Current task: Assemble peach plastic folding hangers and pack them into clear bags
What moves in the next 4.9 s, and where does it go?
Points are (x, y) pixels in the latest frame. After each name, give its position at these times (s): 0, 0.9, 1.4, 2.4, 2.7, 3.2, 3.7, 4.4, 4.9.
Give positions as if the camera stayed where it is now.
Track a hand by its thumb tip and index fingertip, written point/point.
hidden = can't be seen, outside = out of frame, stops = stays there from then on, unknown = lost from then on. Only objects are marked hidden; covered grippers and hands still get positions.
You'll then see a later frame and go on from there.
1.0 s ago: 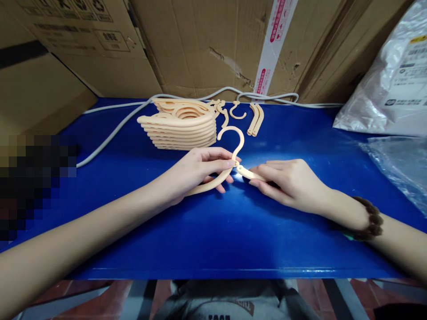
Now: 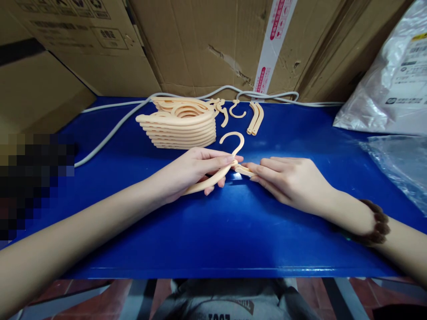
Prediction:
peach folding hanger with hook: (228, 169) (228, 173) (229, 173) (231, 170) (233, 172) (236, 172) (235, 172) (234, 174) (237, 176)
peach curved hanger arm: (251, 173) (250, 177) (251, 181) (251, 181) (252, 182) (256, 184) (262, 173) (262, 158) (251, 154)
left hand: (239, 158)/(245, 162) (240, 167)/(246, 167) (238, 169)/(246, 170) (240, 167)/(236, 182) (240, 168)/(238, 183) (238, 180)/(246, 166) (238, 177)/(226, 181) (237, 179)/(219, 182) (243, 182)/(223, 183)
right hand: (254, 178)/(247, 170) (254, 182)/(241, 170) (253, 185)/(242, 178) (251, 184)/(237, 182) (251, 186)/(238, 186) (252, 186)/(246, 188) (257, 177)/(253, 170) (260, 177)/(249, 167) (258, 177)/(247, 167)

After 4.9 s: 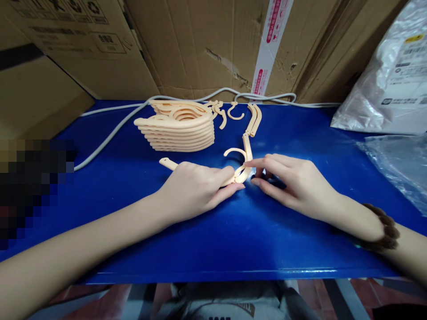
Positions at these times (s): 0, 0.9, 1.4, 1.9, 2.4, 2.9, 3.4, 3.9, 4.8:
peach folding hanger with hook: (235, 178) (241, 189) (259, 188) (260, 183) (259, 181) (257, 179) (256, 177) (255, 178) (261, 175)
peach curved hanger arm: (249, 156) (244, 160) (258, 151) (255, 148) (256, 158) (254, 160) (256, 158) (242, 160) (266, 160)
small peach hanger clip: (223, 117) (223, 117) (223, 117) (223, 117) (223, 117) (223, 117) (222, 119) (226, 134) (224, 140)
left hand: (241, 185)/(221, 186) (247, 199)/(229, 197) (246, 199)/(234, 196) (241, 192)/(231, 189) (234, 186)/(236, 187) (231, 185)/(230, 189) (233, 185)/(232, 188) (233, 184)/(230, 188) (233, 168)/(234, 157)
right hand: (256, 179)/(245, 168) (250, 187)/(240, 179) (259, 166)/(264, 170) (268, 159)/(266, 162) (265, 159)/(261, 161) (260, 153)/(257, 154) (225, 125)/(223, 121) (234, 143)/(232, 146) (255, 187)/(262, 192)

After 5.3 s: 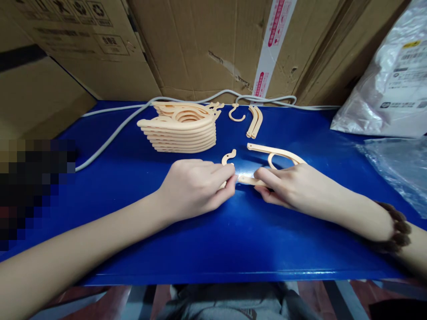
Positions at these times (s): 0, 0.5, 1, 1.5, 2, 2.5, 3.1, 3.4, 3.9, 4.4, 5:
peach folding hanger with hook: (272, 167) (267, 169) (266, 168) (264, 167) (264, 165) (265, 162) (263, 163) stops
peach curved hanger arm: (276, 151) (271, 155) (267, 152) (264, 149) (266, 146) (269, 143) (265, 146) (264, 149) (265, 148) stops
small peach hanger clip: (228, 159) (226, 171) (226, 167) (226, 172) (229, 169) (230, 171) (228, 175) (230, 178) (228, 180) stops
left hand: (233, 174)/(224, 180) (229, 175)/(234, 162) (224, 169)/(226, 173) (232, 173)/(223, 179) (229, 170)/(218, 180) (228, 171)/(219, 180) (233, 183)/(217, 182) (238, 183)/(218, 180) (237, 184)/(220, 181) (233, 187)/(215, 186) (235, 190)/(214, 186)
right hand: (258, 185)/(265, 187) (259, 184)/(257, 183) (253, 190)/(251, 187) (251, 188)/(245, 181) (250, 185)/(242, 177) (251, 181)/(243, 173) (251, 182)/(242, 174) (252, 182)/(242, 176) stops

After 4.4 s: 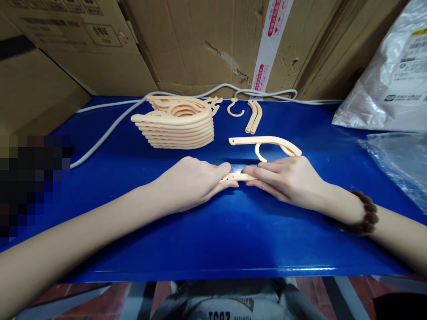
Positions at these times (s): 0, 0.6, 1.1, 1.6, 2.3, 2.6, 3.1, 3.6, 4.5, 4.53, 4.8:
peach curved hanger arm: (265, 140) (265, 140) (264, 141) (260, 148) (263, 143) (264, 139) (263, 130) (264, 149) (271, 138) (270, 139) (265, 146)
small peach hanger clip: (225, 178) (224, 176) (227, 176) (227, 177) (228, 180) (225, 181) (230, 180) (235, 189) (230, 190) (229, 188) (229, 186)
left hand: (231, 183)/(213, 182) (233, 186)/(211, 182) (237, 181)/(216, 178) (237, 181)/(212, 179) (231, 178)/(214, 182) (230, 177)/(215, 181) (232, 181)/(219, 184) (235, 188)/(223, 193) (234, 192)/(221, 196) (237, 192)/(224, 196) (246, 193)/(231, 199)
right hand: (250, 180)/(244, 172) (250, 182)/(243, 172) (250, 182)/(242, 171) (251, 183)/(239, 176) (251, 181)/(239, 171) (251, 182)/(240, 172) (252, 180)/(237, 172) (240, 192)/(245, 188) (242, 202)/(250, 195) stops

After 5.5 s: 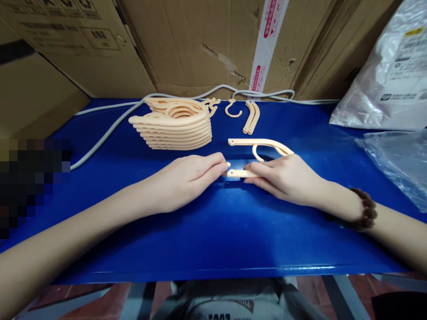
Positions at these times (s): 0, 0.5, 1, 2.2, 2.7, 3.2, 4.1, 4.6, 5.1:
peach folding hanger with hook: (260, 160) (258, 161) (256, 163) (258, 161) (256, 162) (258, 160) (255, 175) (257, 168) (255, 170)
peach curved hanger arm: (262, 141) (259, 142) (257, 147) (259, 143) (258, 140) (256, 134) (250, 144) (255, 139) (256, 134)
small peach hanger clip: (227, 165) (221, 173) (226, 177) (222, 181) (223, 174) (223, 164) (222, 147) (239, 153) (240, 158)
left hand: (229, 165)/(218, 180) (230, 181)/(215, 184) (232, 180)/(215, 179) (227, 177)/(214, 181) (227, 173)/(215, 176) (227, 171)/(213, 173) (221, 190)/(231, 191) (224, 171)/(234, 170) (215, 164)/(228, 163)
right hand: (248, 178)/(247, 175) (247, 180)/(247, 178) (247, 180)/(249, 179) (248, 181)/(251, 181) (246, 180)/(251, 174) (264, 145)/(261, 148) (266, 152)/(253, 156) (269, 148)/(258, 151) (268, 149)/(257, 146)

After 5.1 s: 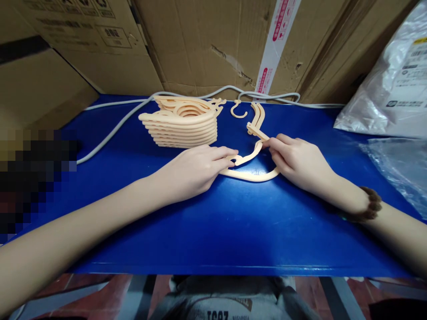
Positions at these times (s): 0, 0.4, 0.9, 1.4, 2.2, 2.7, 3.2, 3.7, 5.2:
peach folding hanger with hook: (259, 171) (260, 172) (260, 171) (260, 169) (246, 182) (232, 178) (233, 178) (235, 178) (229, 170)
peach curved hanger arm: (262, 136) (264, 133) (263, 135) (261, 136) (257, 166) (240, 188) (238, 186) (239, 185) (233, 177)
small peach hanger clip: (246, 158) (246, 162) (248, 171) (241, 171) (239, 163) (238, 165) (244, 165) (244, 165) (238, 161)
small peach hanger clip: hidden hidden hidden hidden (221, 103) (221, 103) (221, 103) hidden (241, 112)
left hand: (221, 164)/(234, 163) (235, 177)/(231, 170) (234, 172)/(232, 168) (234, 171)/(234, 167) (235, 171)/(233, 162) (231, 172)/(233, 168) (234, 168)/(235, 168) (234, 168)/(232, 168) (227, 160)/(229, 162)
right hand: (272, 150)/(261, 147) (272, 149)/(262, 147) (271, 151)/(263, 148) (269, 152)/(261, 149) (254, 182)/(253, 178) (247, 189)/(238, 186) (240, 115)/(231, 112) unknown

